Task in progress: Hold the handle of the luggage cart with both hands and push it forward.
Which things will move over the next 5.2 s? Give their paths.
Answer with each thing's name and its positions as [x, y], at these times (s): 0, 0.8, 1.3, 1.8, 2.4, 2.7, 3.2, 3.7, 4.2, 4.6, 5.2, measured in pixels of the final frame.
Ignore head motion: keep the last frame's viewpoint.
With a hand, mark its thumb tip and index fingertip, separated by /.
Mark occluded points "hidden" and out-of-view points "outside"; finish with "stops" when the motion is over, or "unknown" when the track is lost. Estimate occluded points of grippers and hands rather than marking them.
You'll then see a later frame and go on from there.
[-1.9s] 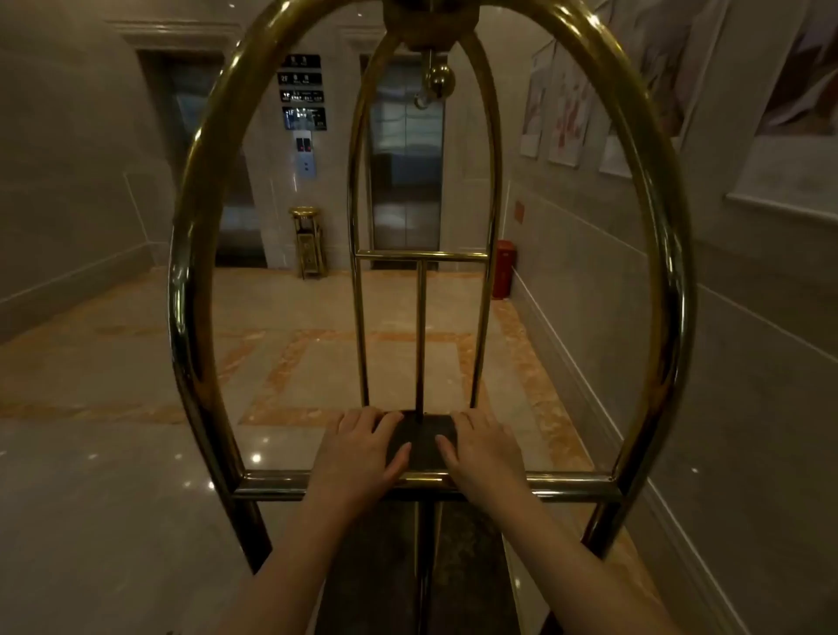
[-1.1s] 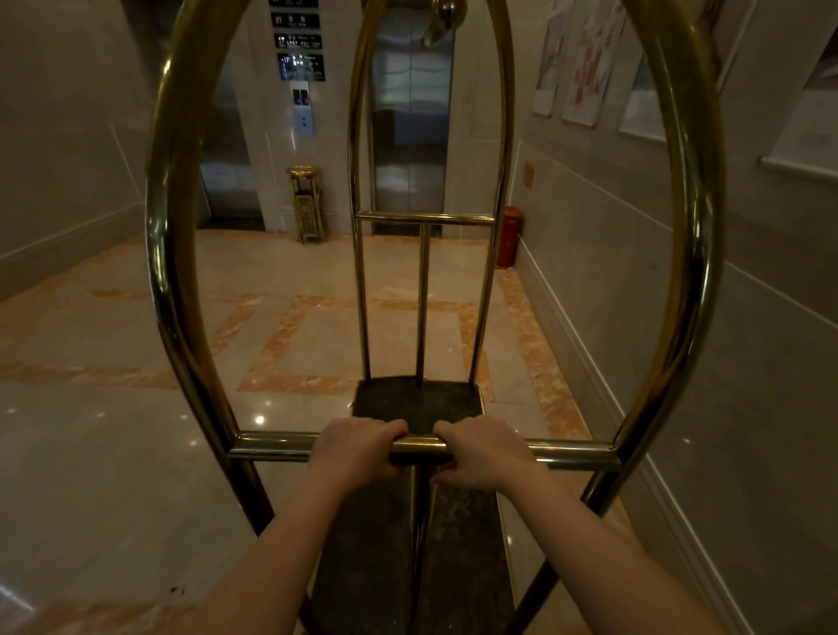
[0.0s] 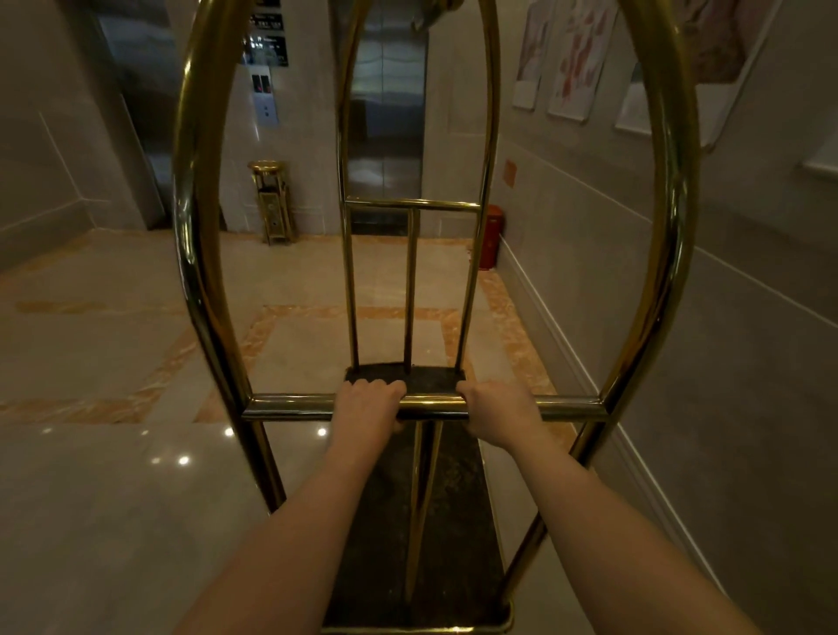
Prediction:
brass luggage cart: [416, 354] [423, 276] [416, 245] [415, 223] [414, 201] [412, 190] [408, 179] [410, 168] [408, 162] [406, 157] [405, 151]
left hand: [399, 413]/[398, 395] [399, 319]/[398, 307] [401, 279]/[400, 268] [401, 251]/[400, 241] [402, 226]/[401, 217] [403, 213]/[401, 206] [399, 197]/[400, 189] [399, 185]/[399, 179] [398, 177]/[399, 172] [398, 171]/[399, 166] [399, 164]/[399, 159]
right hand: [467, 408]/[461, 396] [447, 313]/[444, 306] [439, 276]/[439, 270] [433, 248]/[433, 243] [429, 222]/[428, 217] [427, 210]/[425, 206] [425, 197]/[422, 194] [421, 185]/[419, 181] [419, 177]/[417, 174] [418, 170]/[415, 168] [416, 162]/[414, 160]

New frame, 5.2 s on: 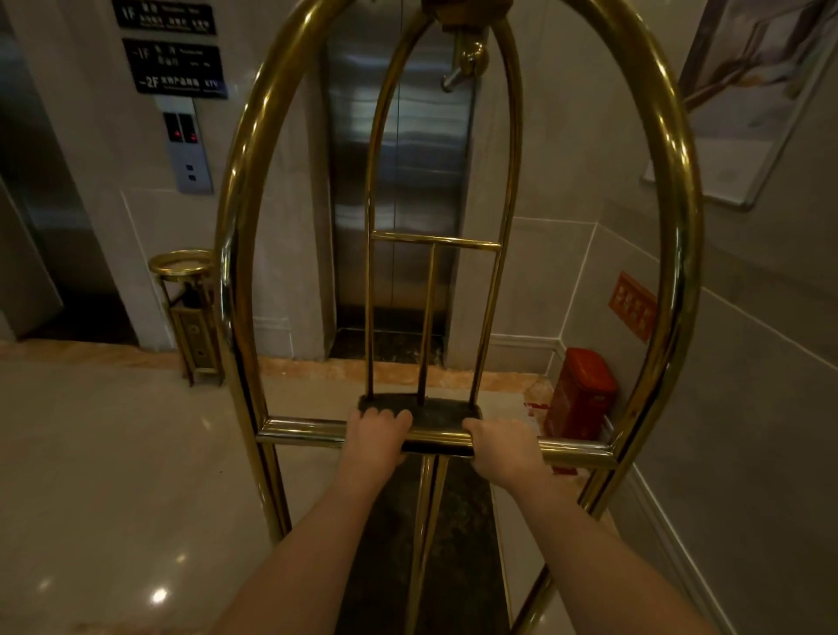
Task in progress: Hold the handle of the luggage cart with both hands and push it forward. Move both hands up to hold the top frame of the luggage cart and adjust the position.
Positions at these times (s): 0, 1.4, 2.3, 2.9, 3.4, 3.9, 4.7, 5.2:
brass luggage cart: [428, 388] [431, 324] [437, 319] [439, 324] [440, 317] [440, 313] stops
left hand: [402, 442]/[405, 416] [423, 359]/[414, 348] [330, 237]/[303, 219] [310, 265]/[282, 212] [305, 256]/[276, 211] stops
right hand: [470, 443]/[461, 429] [463, 367]/[458, 355] [457, 370]/[465, 346] [523, 295]/[535, 273] [582, 285]/[600, 277] [581, 284]/[596, 276] stops

